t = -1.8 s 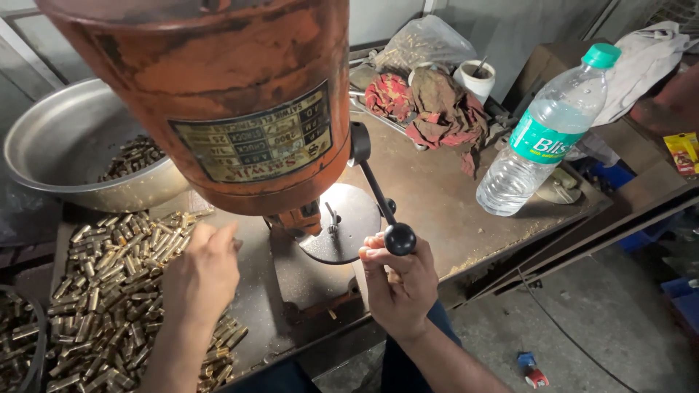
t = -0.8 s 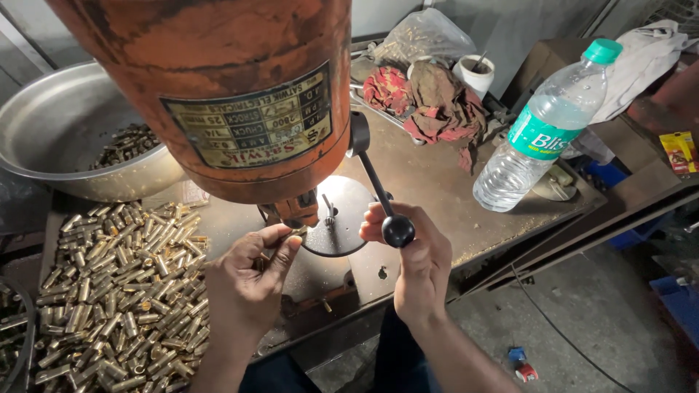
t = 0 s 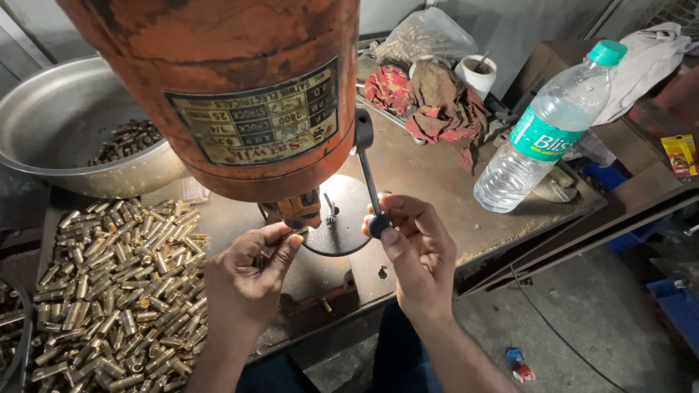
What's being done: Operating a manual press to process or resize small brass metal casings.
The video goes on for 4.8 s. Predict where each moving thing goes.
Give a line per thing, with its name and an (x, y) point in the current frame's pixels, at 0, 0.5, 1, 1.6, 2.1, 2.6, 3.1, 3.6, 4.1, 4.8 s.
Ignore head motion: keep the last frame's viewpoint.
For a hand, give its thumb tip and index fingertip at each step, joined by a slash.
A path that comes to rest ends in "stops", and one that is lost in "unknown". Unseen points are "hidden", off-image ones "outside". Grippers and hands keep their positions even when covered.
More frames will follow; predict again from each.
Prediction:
black press lever with ball knob: (374, 196) (391, 191) (381, 197) (382, 198) (382, 196) (384, 196) (378, 196) (373, 195) (373, 195) (398, 178)
small brass casing: hidden hidden hidden hidden (251, 250) (282, 233) (296, 228) stops
left hand: (296, 239)/(287, 229) (295, 238)/(286, 228) (167, 215)/(176, 220) (212, 262)/(209, 258) (245, 237)/(240, 240) (276, 245)/(274, 232) (293, 234)/(284, 226) stops
right hand: (387, 231)/(386, 204) (397, 244)/(383, 207) (343, 251)/(361, 224) (343, 251)/(360, 224) (348, 249)/(362, 221) (398, 252)/(430, 201) (391, 228)/(401, 219) (381, 229)/(393, 217) (379, 230)/(391, 217) (359, 238)/(384, 210)

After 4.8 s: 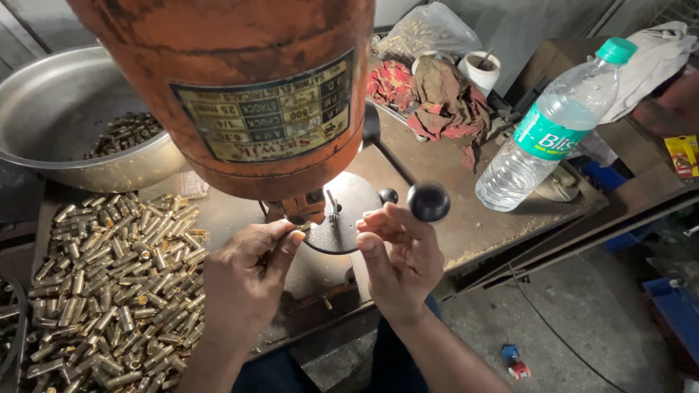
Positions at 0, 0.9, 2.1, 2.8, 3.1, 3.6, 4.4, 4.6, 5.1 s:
black press lever with ball knob: (405, 177) (392, 191) (392, 192) (382, 192) (380, 193) (378, 191) (391, 194) stops
small brass casing: hidden hidden (293, 226) (303, 226) (304, 227) (304, 228) (258, 228) hidden hidden
left hand: (299, 236)/(289, 225) (208, 225)/(206, 220) (289, 237)/(284, 224) (298, 235)/(288, 223) (297, 236)/(289, 223) (298, 236)/(289, 224) (257, 240)/(253, 231) (174, 238)/(183, 243) (247, 323)/(241, 309)
right hand: (365, 238)/(390, 209) (359, 231)/(387, 206) (401, 268)/(392, 201) (393, 231)/(404, 216) (389, 230)/(401, 216) (384, 227)/(397, 212) (361, 234)/(386, 209) (367, 233)/(389, 210) (370, 231)/(387, 209)

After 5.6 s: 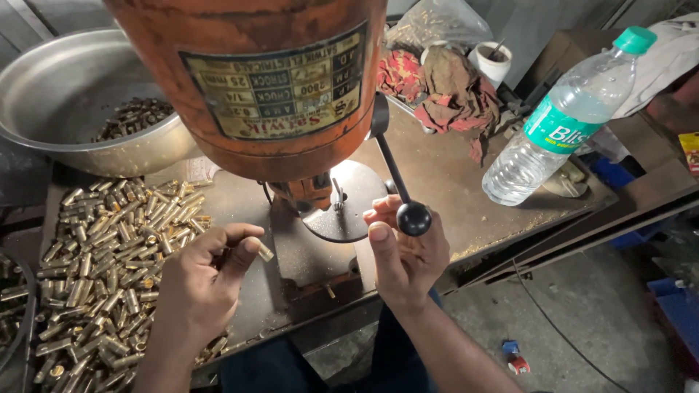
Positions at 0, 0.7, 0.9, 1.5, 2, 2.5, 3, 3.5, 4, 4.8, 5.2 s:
black press lever with ball knob: (399, 183) (394, 191) (393, 189) (385, 188) (382, 187) (398, 190) (394, 189) (398, 188) stops
small brass casing: (262, 250) (303, 220) (305, 221) (306, 220) (307, 220) (296, 225) (109, 81) hidden hidden hidden hidden
small brass casing: hidden hidden hidden hidden hidden hidden hidden hidden hidden (296, 222) (310, 218)
left hand: (257, 245)/(259, 237) (299, 228)/(289, 218) (300, 229)/(290, 219) (301, 230)/(290, 218) (301, 229)/(292, 219) (297, 233)/(292, 219) (94, 54)/(96, 60) (188, 176)/(182, 171) (195, 217)/(192, 213) (293, 234)/(286, 222) (308, 224)/(296, 213)
right hand: (378, 227)/(393, 207) (421, 252)/(394, 187) (410, 240)/(417, 180) (391, 230)/(408, 213) (384, 225)/(402, 209) (361, 230)/(391, 202) (358, 235)/(381, 209) (362, 239)/(382, 212) (364, 235)/(383, 212) (414, 243)/(444, 204) (416, 227)/(425, 206)

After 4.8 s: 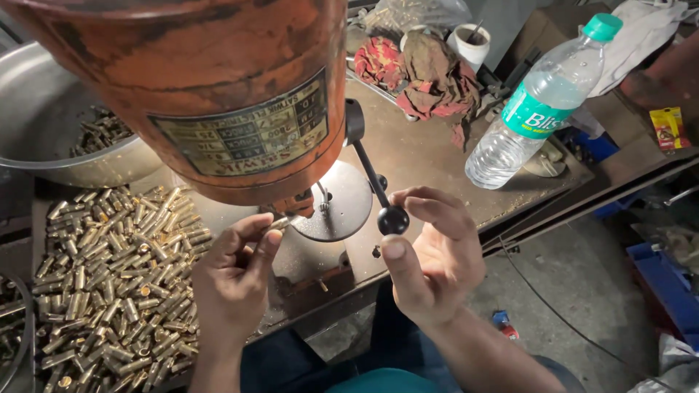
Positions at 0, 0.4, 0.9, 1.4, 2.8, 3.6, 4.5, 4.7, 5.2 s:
black press lever with ball knob: (378, 189) (377, 183) (366, 184) (365, 182) (378, 187) stops
small brass casing: (280, 223) (293, 217) (294, 220) (293, 221) hidden hidden hidden hidden hidden
left hand: (276, 235)/(270, 223) (291, 224)/(279, 214) (291, 225)/(279, 216) (291, 226)/(279, 217) (191, 255)/(184, 227) (217, 250)/(201, 232) (187, 257)/(183, 252) (199, 269)/(202, 261) (218, 270)/(206, 271)
right hand: (391, 240)/(418, 200) (393, 224)/(402, 201) (376, 223)/(384, 201) (374, 224)/(383, 200) (323, 250)/(332, 240) (328, 247)/(332, 242) (331, 242)/(331, 237) stops

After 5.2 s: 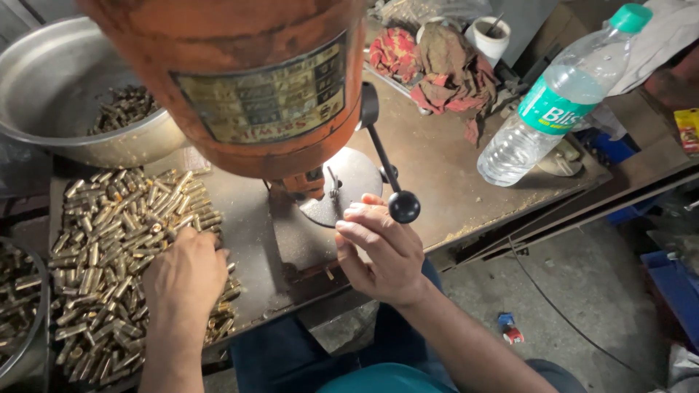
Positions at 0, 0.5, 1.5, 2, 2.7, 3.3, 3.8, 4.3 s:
black press lever with ball knob: (389, 172) (389, 172) (372, 178) (371, 176) (387, 182) stops
small brass casing: hidden (272, 224) (298, 209) (299, 209) (294, 214) hidden hidden hidden
left hand: (227, 253)/(215, 254) (268, 230)/(261, 225) (295, 214)/(283, 206) (296, 215)/(284, 206) (294, 223)/(285, 208) (214, 231)/(211, 220) (220, 245)/(219, 239) (251, 226)/(247, 212)
right hand: (341, 232)/(341, 224) (387, 239)/(438, 216) (370, 212)/(391, 199) (371, 211)/(389, 199) (346, 215)/(409, 182) (346, 209)/(426, 199) (340, 223)/(425, 200) (361, 265)/(403, 170)

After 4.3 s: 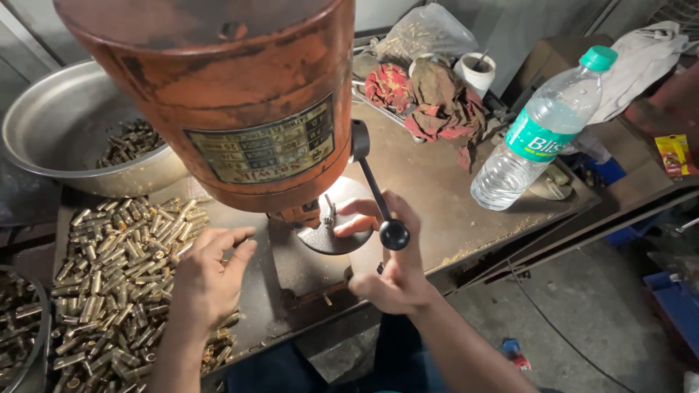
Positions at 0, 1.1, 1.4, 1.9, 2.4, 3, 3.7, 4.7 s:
black press lever with ball knob: (379, 202) (368, 198) (367, 196) (366, 195) (377, 200) (378, 198) (380, 197) (369, 197)
left hand: (251, 245)/(247, 232) (296, 235)/(285, 224) (297, 235)/(286, 225) (296, 237)/(286, 224) (286, 242)/(282, 227) (218, 235)/(213, 229) (240, 239)/(236, 228) (294, 235)/(285, 224)
right hand: (354, 282)/(393, 192) (355, 232)/(363, 114) (351, 231)/(365, 117) (350, 225)/(366, 117) (412, 227)/(366, 117) (404, 228)/(373, 111) (407, 226)/(375, 111) (364, 231)/(365, 115)

